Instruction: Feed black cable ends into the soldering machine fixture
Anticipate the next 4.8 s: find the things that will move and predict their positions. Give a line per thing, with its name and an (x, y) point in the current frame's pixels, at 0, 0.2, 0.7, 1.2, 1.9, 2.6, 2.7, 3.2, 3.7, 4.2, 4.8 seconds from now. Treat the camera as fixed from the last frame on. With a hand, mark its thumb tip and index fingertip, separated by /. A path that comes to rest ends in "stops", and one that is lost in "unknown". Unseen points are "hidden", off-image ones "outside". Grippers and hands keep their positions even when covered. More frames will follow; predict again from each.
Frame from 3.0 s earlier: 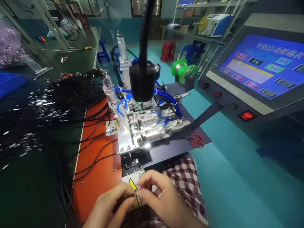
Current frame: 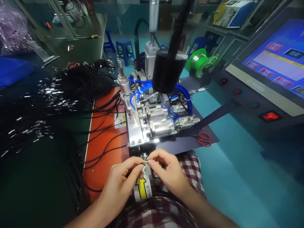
left hand: (144, 166)/(147, 169) (144, 164)/(148, 167) (144, 164)/(147, 165) (145, 168)/(150, 169) (145, 170)/(147, 173) (146, 162)/(145, 168) (146, 162)/(145, 168) (146, 166)/(147, 167) (143, 161)/(146, 163) (143, 163)/(146, 163) (143, 158)/(143, 164)
right hand: (149, 160)/(149, 162) (150, 160)/(150, 162) (146, 164)/(148, 166) (151, 161)/(152, 164) (151, 165)/(150, 167) (155, 164)/(153, 168) (152, 163)/(150, 163) (149, 164)/(148, 169) (151, 175)/(148, 175) (147, 161)/(148, 166) (145, 165)/(147, 173)

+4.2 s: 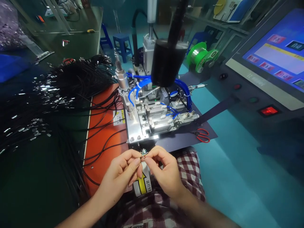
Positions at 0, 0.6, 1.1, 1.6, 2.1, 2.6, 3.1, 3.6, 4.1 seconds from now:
black cable with stripped end: (142, 156) (143, 158) (143, 157) (144, 158) (143, 157) (143, 158) (143, 158) (144, 159) (148, 165)
left hand: (142, 158)/(145, 159) (143, 154)/(143, 160) (144, 156)/(145, 160) (146, 157)/(145, 162) (146, 157)/(144, 163) (145, 157)/(143, 163) (145, 156)/(143, 162) (146, 158)/(145, 163) (149, 165)/(151, 169)
right hand: (146, 157)/(147, 162) (145, 161)/(146, 169) (144, 161)/(147, 167) (150, 155)/(149, 159) (149, 156)/(147, 158) (149, 160)/(146, 159) (149, 160)/(148, 162) (150, 160)/(150, 164) (156, 162)/(156, 168)

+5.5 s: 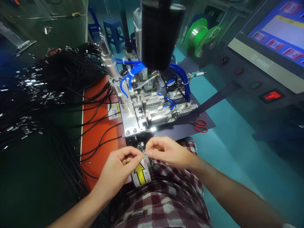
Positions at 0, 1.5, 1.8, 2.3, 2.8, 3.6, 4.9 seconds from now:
black cable with stripped end: (143, 156) (140, 152) (137, 150) (139, 146) stops
left hand: (144, 155)/(143, 160) (140, 153)/(141, 154) (131, 154)/(136, 152) (131, 153)/(140, 146) stops
right hand: (147, 154)/(149, 157) (145, 148)/(145, 155) (146, 145)/(148, 151) (144, 141)/(147, 147) stops

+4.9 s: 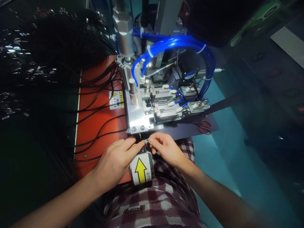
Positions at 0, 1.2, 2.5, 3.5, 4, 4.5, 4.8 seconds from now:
left hand: (135, 150)/(144, 142) (136, 153)/(143, 144) (136, 148)/(142, 144) (136, 149)/(143, 144) (135, 149)/(141, 143) (126, 155)/(140, 143) (134, 152)/(144, 143)

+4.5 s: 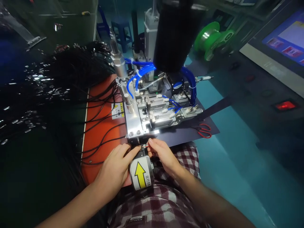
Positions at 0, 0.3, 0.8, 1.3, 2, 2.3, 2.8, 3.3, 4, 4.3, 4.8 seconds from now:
black cable with stripped end: (141, 148) (143, 146) (142, 147) (110, 143) stops
black cable with stripped end: hidden hidden hidden hidden hidden hidden (128, 164) (143, 154) (141, 159) (141, 157) (141, 154)
left hand: (127, 159)/(140, 148) (133, 156)/(142, 147) (133, 158)/(142, 148) (119, 176)/(122, 157) (118, 158)/(121, 143) unknown
right hand: (148, 139)/(148, 148) (147, 139)/(148, 148) (147, 142)/(147, 147) (146, 143)/(147, 148) (161, 143)/(158, 148) (167, 145)/(165, 150) (147, 178)/(145, 165) (151, 158)/(149, 157) (145, 159)/(147, 158) (144, 157)/(146, 160) (143, 158)/(143, 162)

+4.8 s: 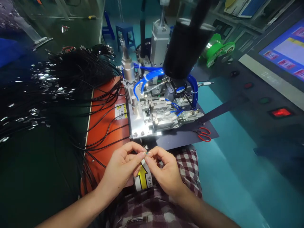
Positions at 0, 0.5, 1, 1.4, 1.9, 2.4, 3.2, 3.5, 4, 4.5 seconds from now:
black cable with stripped end: (145, 154) (144, 153) (144, 154) (144, 155) (145, 157) (147, 161) (148, 164) (148, 164) (146, 158) (145, 155)
left hand: (147, 152)/(145, 155) (148, 153)/(145, 156) (148, 153)/(145, 157) (147, 154)/(144, 158) (148, 156)/(146, 159) (149, 160)/(146, 163) (152, 164)/(147, 167) (153, 163)/(147, 166) (150, 157)/(146, 162) (147, 156)/(145, 161)
right hand: (146, 158)/(147, 162) (151, 151)/(152, 156) (151, 154)/(150, 157) (147, 158)/(149, 160) (149, 158)/(151, 161) (149, 158)/(152, 161) (152, 160)/(154, 165) (151, 159)/(153, 163) (149, 158)/(151, 163) (148, 157)/(148, 155)

